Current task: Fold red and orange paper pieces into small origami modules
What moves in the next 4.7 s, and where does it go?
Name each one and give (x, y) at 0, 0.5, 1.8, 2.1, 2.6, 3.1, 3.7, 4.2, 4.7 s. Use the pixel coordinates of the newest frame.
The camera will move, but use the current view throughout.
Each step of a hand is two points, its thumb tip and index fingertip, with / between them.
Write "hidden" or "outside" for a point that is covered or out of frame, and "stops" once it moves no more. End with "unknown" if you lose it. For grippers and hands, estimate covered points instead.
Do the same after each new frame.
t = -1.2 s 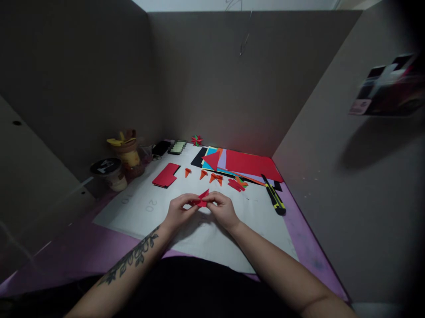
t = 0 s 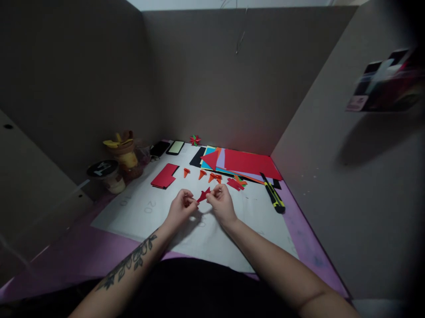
red folded origami module: (204, 195) (202, 204) (197, 196) (199, 199) (197, 200) (199, 200) (203, 201) (202, 197) (202, 201)
left hand: (198, 202)/(192, 197) (202, 203)/(201, 208) (197, 198)/(195, 204) (199, 201)/(199, 199) (193, 195)/(192, 201) (197, 199)/(198, 193) (198, 201)/(201, 197) (196, 199)/(197, 202) (198, 201)/(200, 202)
right hand: (209, 193)/(216, 191) (203, 200)/(208, 194) (204, 198)/(206, 193) (206, 201)/(207, 198) (208, 199)/(207, 197) (205, 202)/(202, 200) (208, 201)/(201, 198) (207, 193)/(205, 196) (203, 200)/(202, 200)

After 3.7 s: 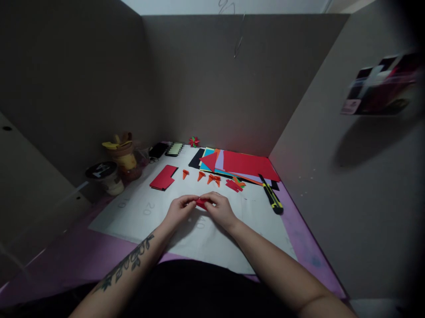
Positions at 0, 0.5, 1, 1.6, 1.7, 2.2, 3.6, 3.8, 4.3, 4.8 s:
left hand: (197, 202)/(200, 199) (195, 201)/(195, 203) (197, 202)/(199, 203) (199, 206)/(201, 206) (200, 207)/(201, 207) (201, 207)/(201, 207) (200, 210)/(198, 201) (200, 213)/(198, 197) (199, 205)/(199, 209) (198, 204)/(198, 209)
right hand: (207, 202)/(200, 200) (206, 194)/(204, 197) (201, 201)/(201, 201) (204, 205)/(202, 207) (204, 205)/(202, 207) (204, 206)/(204, 209) (205, 203)/(206, 198) (205, 202)/(208, 197) (204, 207)/(202, 202) (202, 205)/(202, 201)

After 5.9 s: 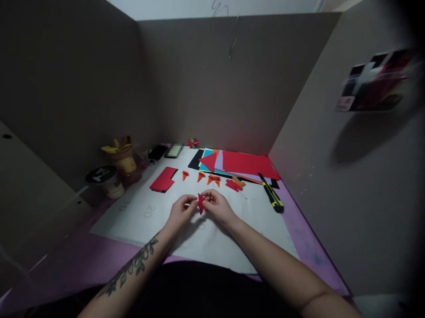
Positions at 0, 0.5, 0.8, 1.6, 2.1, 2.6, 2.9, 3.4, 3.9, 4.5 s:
red folded origami module: (201, 203) (199, 204) (199, 199) (189, 181) stops
small red paper rectangle: (163, 184) (163, 184) (163, 184) (163, 184) (167, 182) (174, 170) (190, 187) (191, 190) (197, 189) (196, 190)
left hand: (195, 201)/(196, 200) (192, 200)/(194, 207) (199, 204)/(197, 211) (191, 202)/(192, 207) (171, 188)/(169, 186) (169, 174)/(171, 174) (188, 188)/(184, 187) (190, 189)/(188, 184) (196, 190)/(193, 191) (197, 192)/(192, 195)
right hand: (202, 203)/(202, 197) (202, 203)/(206, 209) (201, 201)/(204, 205) (192, 180)/(195, 185) (188, 189)/(191, 191) (191, 202)/(190, 203) (201, 194)/(196, 183) (199, 192)/(196, 191) (199, 188)/(202, 190) (199, 189)/(203, 190)

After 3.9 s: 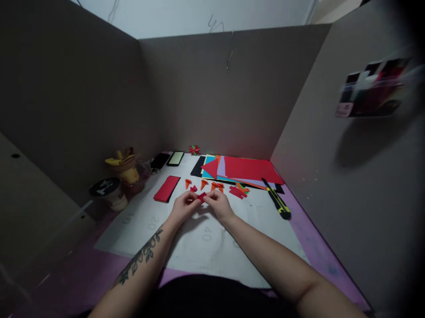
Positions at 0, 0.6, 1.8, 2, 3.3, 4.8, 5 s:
left hand: (200, 199)/(197, 200) (202, 201)/(197, 204) (200, 201)/(196, 204) (198, 199)/(195, 198) (196, 198)/(189, 202) (196, 198)/(189, 201) (196, 198)/(193, 194)

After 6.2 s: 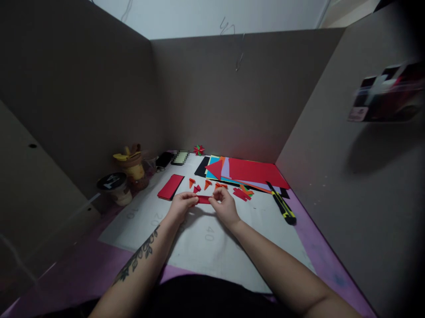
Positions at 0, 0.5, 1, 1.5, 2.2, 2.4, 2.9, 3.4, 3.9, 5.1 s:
right hand: (212, 198)/(214, 196) (206, 202)/(203, 203) (210, 200)/(207, 199) (214, 195)/(214, 198) (208, 198)/(208, 202) (214, 192)/(215, 197) (211, 196)/(211, 198) (217, 189)/(216, 194) (209, 196)/(208, 196) (207, 204)/(209, 207)

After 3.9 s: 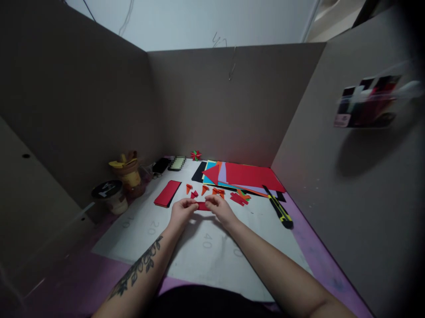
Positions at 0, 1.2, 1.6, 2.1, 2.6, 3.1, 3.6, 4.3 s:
small red paper rectangle: (203, 206) (201, 210) (199, 210) (202, 207) (204, 205) (205, 204) (203, 208) (200, 215)
left hand: (199, 205)/(197, 204) (199, 204)/(195, 199) (199, 209)/(194, 204) (201, 210)/(198, 202) (203, 214)/(203, 209) (206, 216)/(204, 217) (201, 210)/(202, 211) (201, 207)/(201, 209)
right hand: (206, 202)/(205, 202) (204, 210)/(206, 214) (202, 213)/(205, 215) (203, 209)/(207, 212) (205, 207)/(210, 210) (206, 206)/(212, 209) (204, 212)/(211, 215) (203, 210)/(206, 213)

